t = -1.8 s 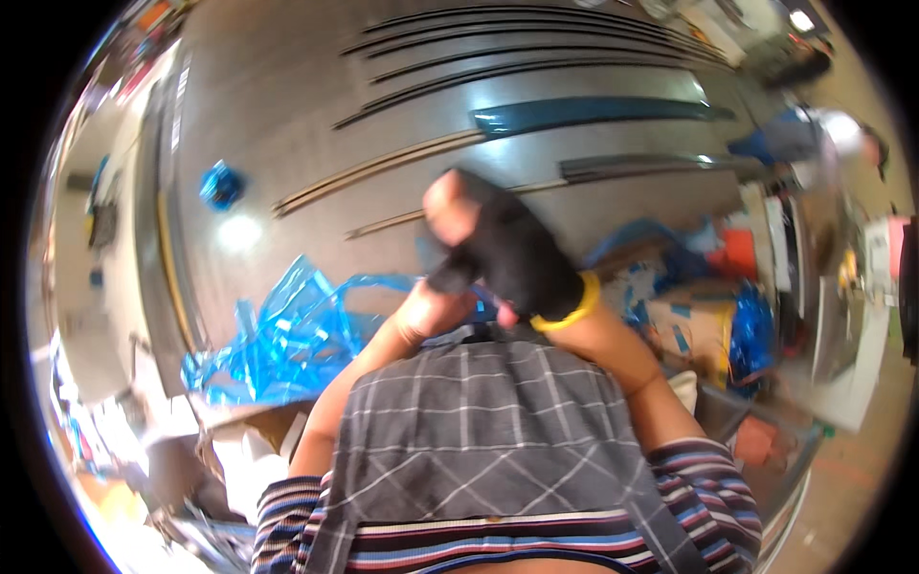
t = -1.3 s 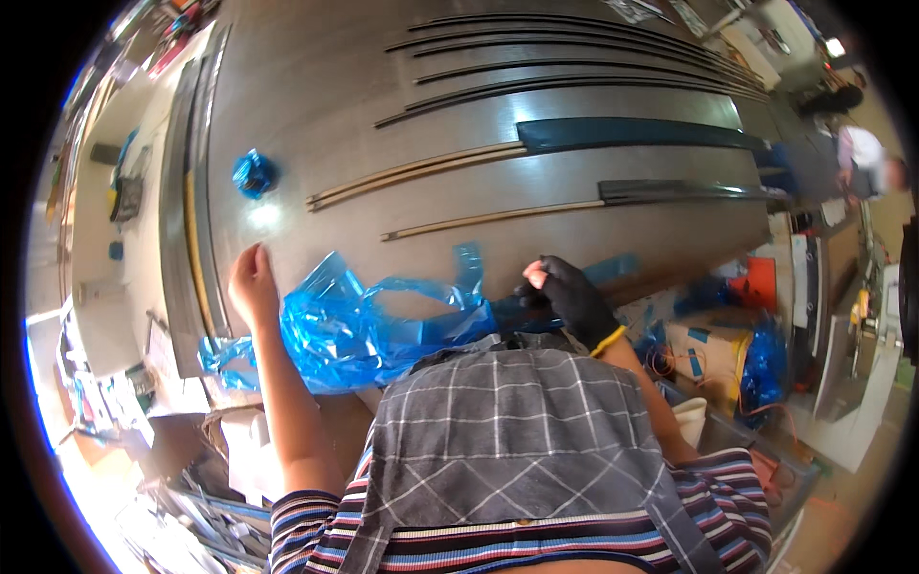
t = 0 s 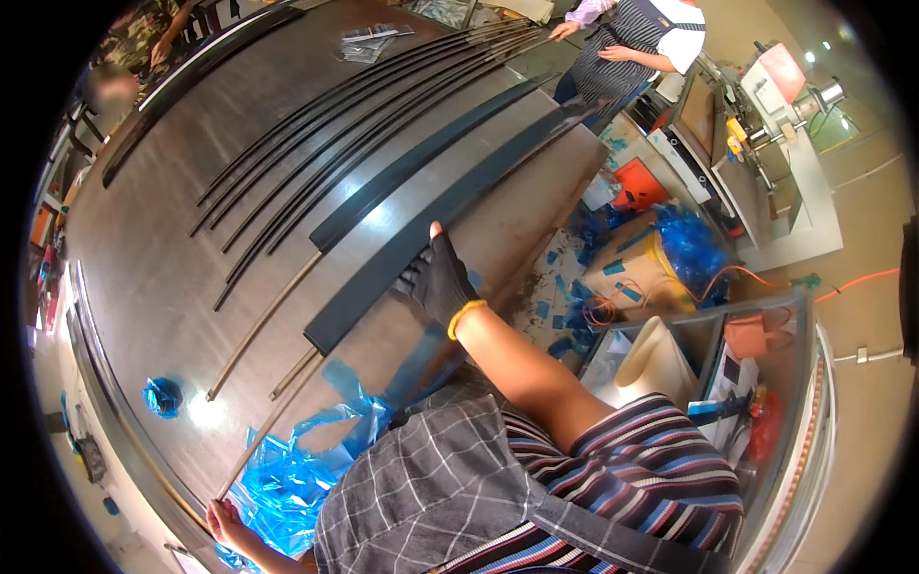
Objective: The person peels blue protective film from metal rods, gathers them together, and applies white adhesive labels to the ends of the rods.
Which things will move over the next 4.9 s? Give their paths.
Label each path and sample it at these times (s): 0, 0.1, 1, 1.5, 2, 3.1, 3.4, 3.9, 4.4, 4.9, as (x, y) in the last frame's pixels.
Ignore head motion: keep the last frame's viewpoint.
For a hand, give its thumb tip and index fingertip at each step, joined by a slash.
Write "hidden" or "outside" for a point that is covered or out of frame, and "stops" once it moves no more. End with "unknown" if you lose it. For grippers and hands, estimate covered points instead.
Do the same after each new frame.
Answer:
metal rod with dark flat strip: (381, 273) (410, 292) (398, 306) (415, 283) (447, 254) (328, 314) (374, 267) (417, 244) (435, 251) (363, 341)
left hand: (211, 502)/(211, 500) (228, 490)/(229, 489) (311, 413)/(303, 413) (302, 420)/(295, 420) (268, 462)/(259, 460) (256, 408)/(245, 409) (256, 418)/(244, 417) (240, 449)/(227, 446) (256, 466)/(247, 466) (302, 427)/(294, 424)
right hand: (438, 222)/(406, 245) (458, 245)/(430, 262) (429, 274)/(440, 229) (358, 352)/(360, 303) (534, 162)/(548, 143) (272, 402)/(257, 349) (314, 306)/(326, 253) (504, 143)/(523, 122) (552, 120)/(572, 101) (373, 333)/(359, 281)

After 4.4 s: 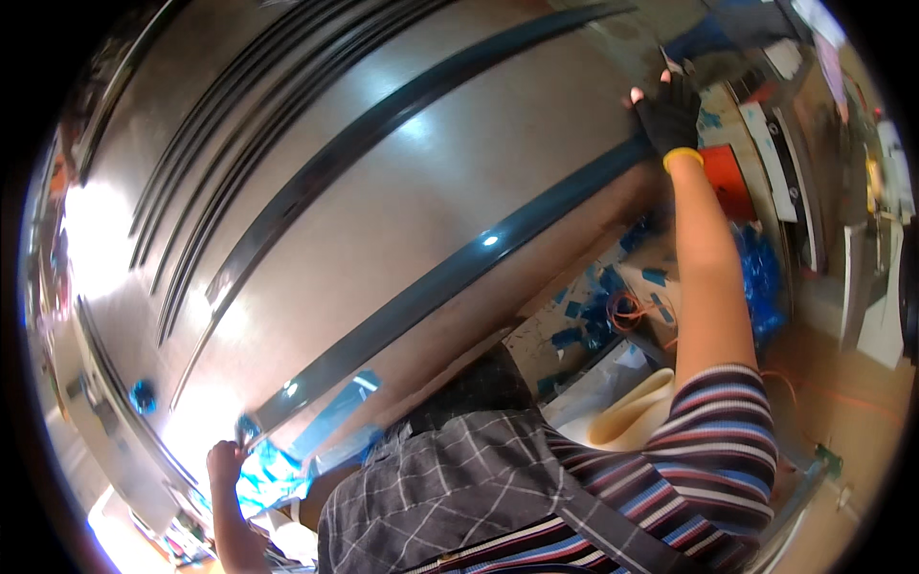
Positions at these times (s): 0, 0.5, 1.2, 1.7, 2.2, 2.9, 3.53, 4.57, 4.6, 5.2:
metal rod with dark flat strip: (402, 313) (328, 379) (357, 349) (356, 347) (356, 347) (355, 349) (368, 343) (388, 287) stops
crumpled blue protective film: (273, 476) (273, 476) (273, 476) (273, 476) (273, 476) (273, 476) (273, 476) (237, 523) (239, 515) (231, 554)
left hand: (244, 457)/(237, 456) (279, 437)/(272, 434) (291, 426)/(279, 432) (290, 426)/(278, 430) (291, 427)/(277, 430) (289, 427)/(278, 432) (264, 439)/(255, 443) (288, 446)/(280, 447) (285, 448)/(279, 448) (209, 480)/(207, 483)
right hand: (631, 92)/(667, 71) (333, 384)/(311, 336) (327, 387)/(334, 378) (323, 390)/(329, 377) (324, 387)/(331, 373) (322, 391)/(325, 382) unknown

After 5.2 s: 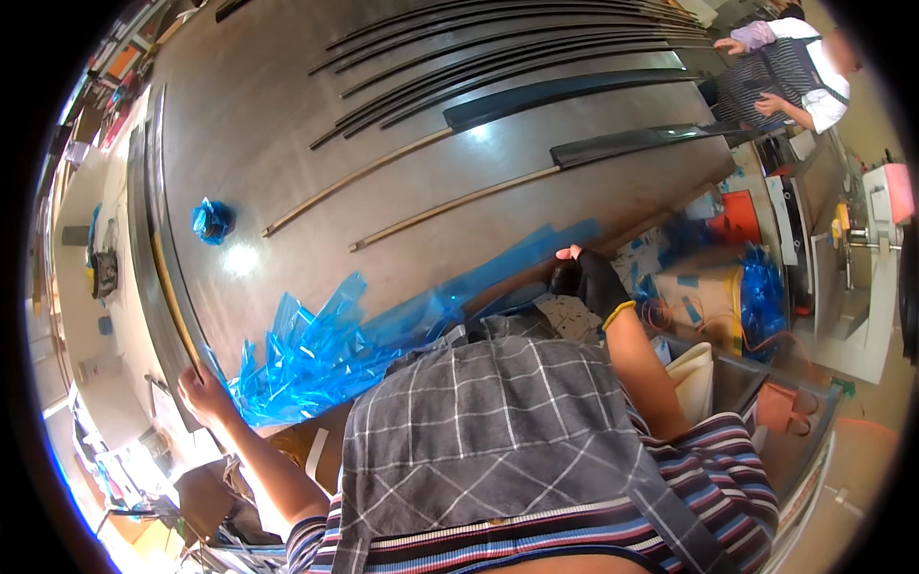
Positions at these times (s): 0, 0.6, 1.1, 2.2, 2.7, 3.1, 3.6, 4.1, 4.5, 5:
metal rod with dark flat strip: (467, 116) (463, 117) (480, 149) (479, 198) (492, 179) (494, 164) (426, 206) (467, 217) (534, 193) (565, 186)
left hand: (208, 371)/(201, 376) (365, 179)/(350, 174) (380, 223)/(363, 225) (341, 296)/(329, 296) (274, 328)/(264, 328) (190, 400)/(180, 396) (211, 347)/(198, 350) (329, 300)/(312, 299) (320, 335)/(303, 331) (258, 387)/(241, 381)
right hand: (573, 249)/(561, 257) (570, 246)/(558, 259) (575, 247)/(562, 261) (398, 266)/(408, 205) (555, 138)/(586, 112) (653, 89)/(668, 88) (617, 104)/(635, 79) (360, 281)/(353, 217) (560, 162)/(586, 124) (670, 106)/(689, 94)

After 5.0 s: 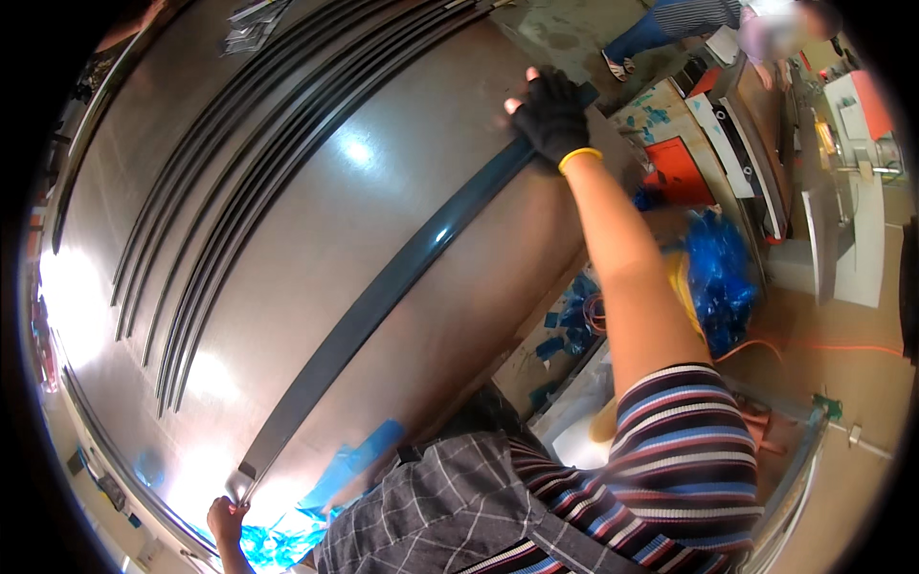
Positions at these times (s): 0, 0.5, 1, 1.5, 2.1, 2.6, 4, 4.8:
metal rod with dark flat strip: (366, 316) (316, 332) (291, 372) (283, 376) (283, 375) (284, 371) (310, 323) (297, 353)
crumpled blue protective film: (287, 538) (287, 538) (287, 538) (287, 538) (287, 538) (287, 538) (287, 538) (266, 500)
left hand: (244, 511)/(232, 513) (231, 484)/(222, 490) (262, 446)/(252, 450) (262, 432)/(252, 441) (261, 429)/(252, 439) (261, 427)/(252, 437) (263, 412)/(254, 416) (227, 473)/(228, 475)
right hand: (507, 104)/(534, 71) (505, 97)/(518, 59) (286, 370)/(256, 331) (247, 439)/(224, 421) (282, 376)/(288, 369) (282, 368)/(288, 361) outside (351, 421)/(328, 371)

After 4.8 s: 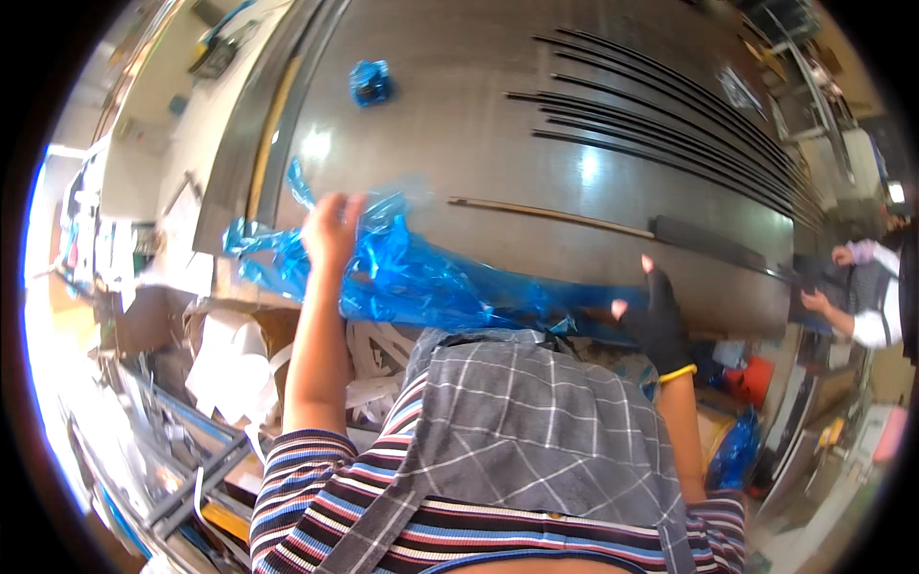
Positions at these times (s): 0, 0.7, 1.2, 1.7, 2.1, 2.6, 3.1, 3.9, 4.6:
crumpled blue protective film: (395, 273) (514, 295) (612, 288) (569, 300) (555, 393) (535, 378) (598, 358) (652, 323) (724, 341)
left hand: (368, 206)/(351, 209) (510, 275)/(503, 270) (362, 279)/(358, 273) (536, 283)/(537, 278) (457, 371)/(450, 361) (550, 382)/(537, 380) (598, 327)/(599, 357) (671, 312)/(666, 323) (717, 332)/(717, 331)
right hand: (621, 305)/(649, 262) (534, 284)/(540, 267) (626, 301)/(647, 286) (575, 306)/(586, 294) (572, 396)/(579, 392) (537, 381)/(546, 369) (609, 354)/(613, 350) (631, 329)/(644, 324) (736, 351)/(755, 347)

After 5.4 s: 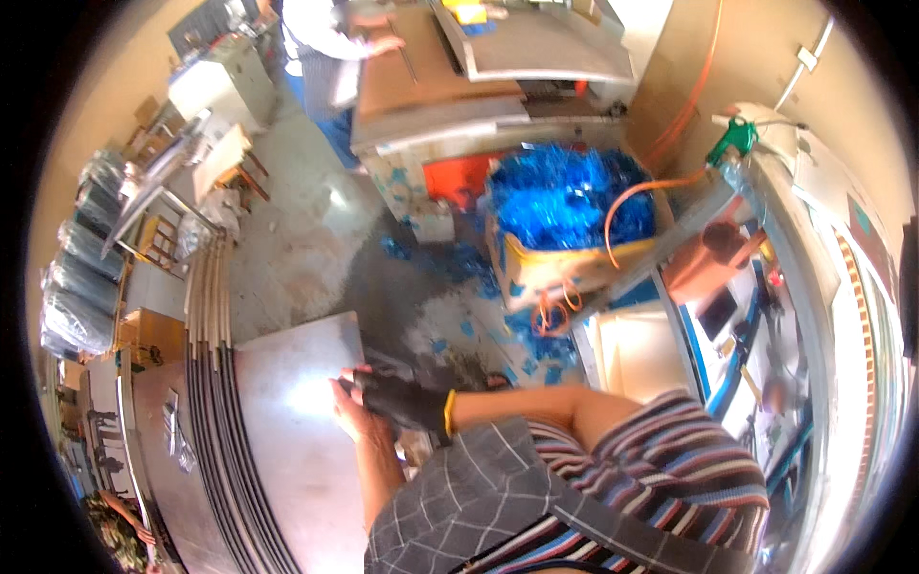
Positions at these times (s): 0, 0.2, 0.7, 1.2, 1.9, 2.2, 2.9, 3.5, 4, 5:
pair of long black-sleeved rods: (237, 452) (237, 452) (237, 452) (237, 452) (194, 395) (193, 434) (269, 467) (254, 502) stops
stack of grey label sheets: (172, 423) (172, 423) (172, 423) (172, 423) (172, 423) (172, 423) (172, 423) (172, 423) (106, 343) (108, 341)
left hand: (325, 384)/(346, 375) (247, 411)/(264, 405) (344, 439)/(340, 419) (264, 518)/(268, 513) (286, 493)/(293, 491) (226, 457)/(239, 444) (258, 497)/(277, 502) (229, 504)/(242, 512) (229, 506)/(241, 513) (224, 500)/(234, 508)
right hand: (367, 402)/(353, 391) (377, 449)/(359, 439) (607, 399)/(602, 392) (490, 361)/(490, 357) (209, 266)/(194, 266) (244, 275)/(244, 261) (293, 319)/(313, 300) (123, 358)/(116, 346) (111, 338)/(102, 326) (126, 355)/(119, 354)

